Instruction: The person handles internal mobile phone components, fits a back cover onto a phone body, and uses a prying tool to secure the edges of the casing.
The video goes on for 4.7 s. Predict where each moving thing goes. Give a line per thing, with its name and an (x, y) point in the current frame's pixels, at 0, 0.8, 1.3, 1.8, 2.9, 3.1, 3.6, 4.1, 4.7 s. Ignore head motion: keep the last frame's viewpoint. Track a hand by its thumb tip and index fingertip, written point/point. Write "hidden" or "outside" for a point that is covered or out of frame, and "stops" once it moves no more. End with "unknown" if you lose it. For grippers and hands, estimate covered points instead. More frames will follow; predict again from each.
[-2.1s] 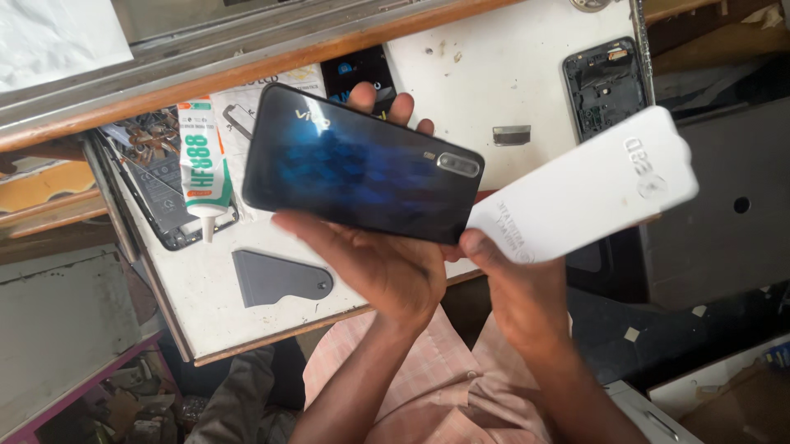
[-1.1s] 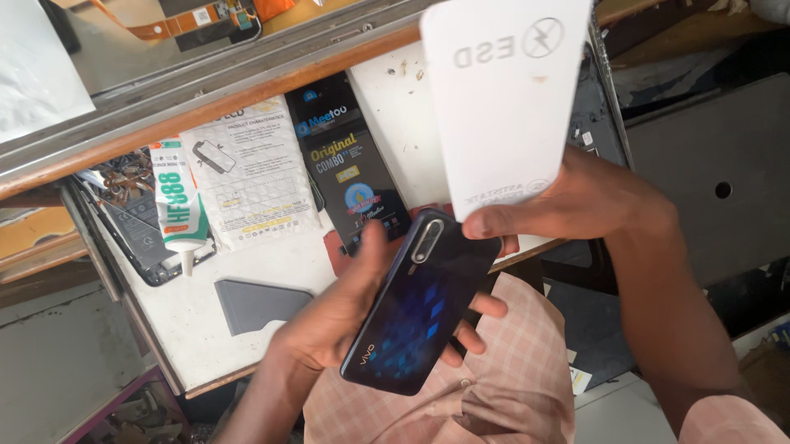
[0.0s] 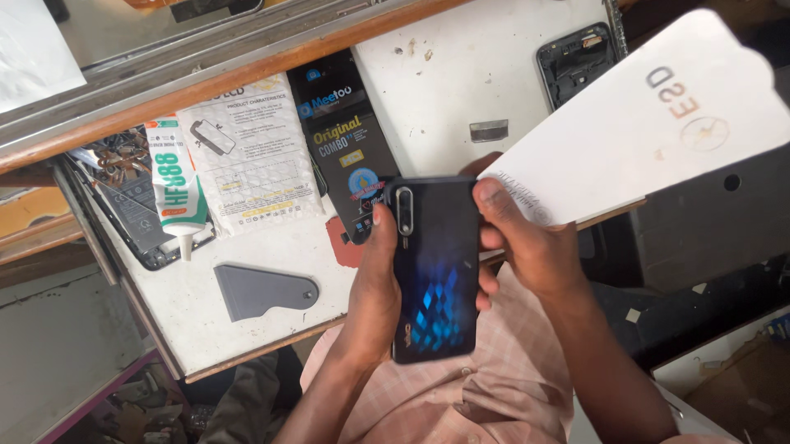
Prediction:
Vivo smartphone body: (434, 269) (434, 135) (446, 150) (458, 149) (440, 137) (430, 133) (417, 131) (411, 131) (417, 134)
blue Vivo back cover: (434, 269) (434, 135) (446, 150) (458, 149) (440, 137) (430, 133) (417, 131) (411, 131) (417, 134)
white ESD plastic sheet: (636, 130) (644, 40) (630, 151) (626, 253) (625, 259) (623, 216) (612, 221) (602, 250) (595, 266)
left hand: (372, 205)/(475, 213) (385, 52)/(464, 74) (389, 62)/(484, 87) (401, 70)/(501, 91) (371, 78)/(473, 73) (377, 71)/(464, 69) (390, 88)/(451, 75) (385, 92)/(436, 74) (398, 101)/(447, 80)
right hand: (488, 188)/(474, 199) (501, 68)/(490, 87) (495, 171)/(498, 142) (503, 227)/(498, 246) (512, 218)/(499, 234) (499, 210)/(493, 232) (497, 208)/(485, 237) (496, 209)/(475, 236) (490, 224)/(466, 259)

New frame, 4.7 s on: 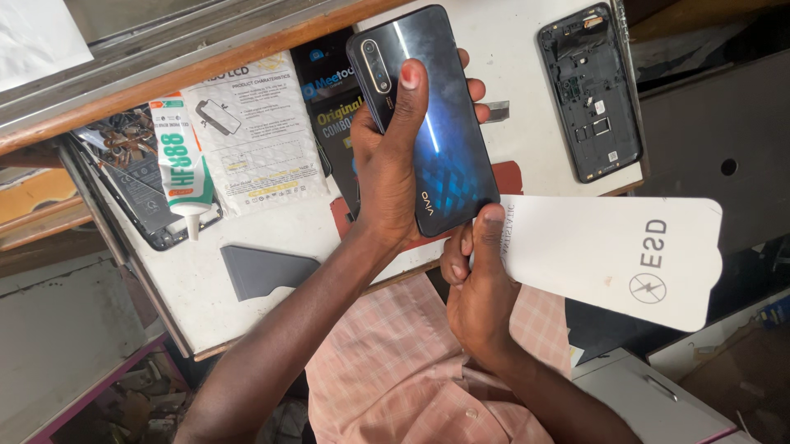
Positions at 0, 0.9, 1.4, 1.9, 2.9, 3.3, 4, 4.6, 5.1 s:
Vivo smartphone body: (426, 121) (417, 104) (406, 89) (354, 75) (452, 101) (470, 116) (482, 125) (479, 123) (470, 118)
blue Vivo back cover: (426, 121) (417, 104) (406, 89) (349, 75) (384, 146) (375, 147) (374, 152) (373, 150) (380, 148)
white ESD plastic sheet: (609, 255) (458, 298) (752, 126) (579, 114) (331, 96) stops
left hand: (409, 85)/(455, 64) (379, 41)/(448, 25) (329, 25)/outside (197, 25)/outside (349, 64)/(479, 28) (413, 61)/(524, 48) (428, 72)/(545, 51) (433, 76)/(552, 49) (427, 67)/(540, 52)
right hand: (498, 214)/(473, 250) (419, 349)/(412, 390) (614, 174)/(613, 149) (436, 177)/(441, 123) (384, 270)/(406, 219) (483, 203)/(512, 175) (542, 162)/(568, 140) (540, 159)/(568, 137) (490, 201)/(525, 173)

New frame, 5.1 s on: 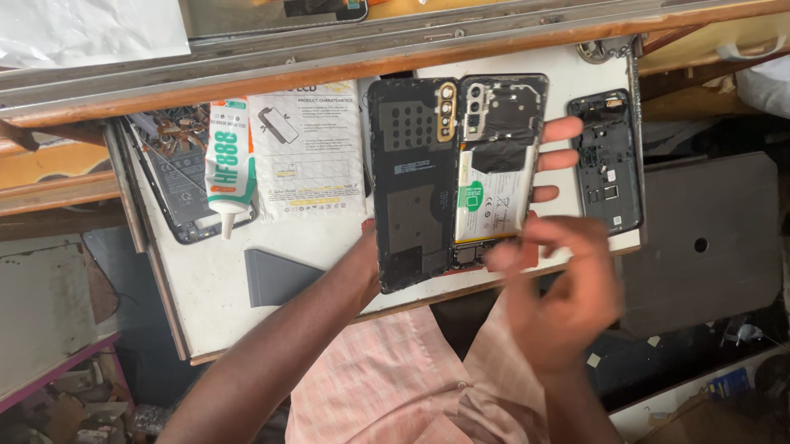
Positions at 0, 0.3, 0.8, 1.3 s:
Vivo smartphone body: (497, 170) (489, 162) (480, 160) (460, 139)
blue Vivo back cover: (413, 183) (412, 182) (439, 226) (731, 157)
left hand: (475, 124)/(557, 129) (434, 112)/(529, 112) (386, 94)/(513, 92) (350, 71)/(497, 61)
right hand: (498, 243)/(535, 223) (389, 293)/(402, 229) (497, 345)/(502, 307) outside

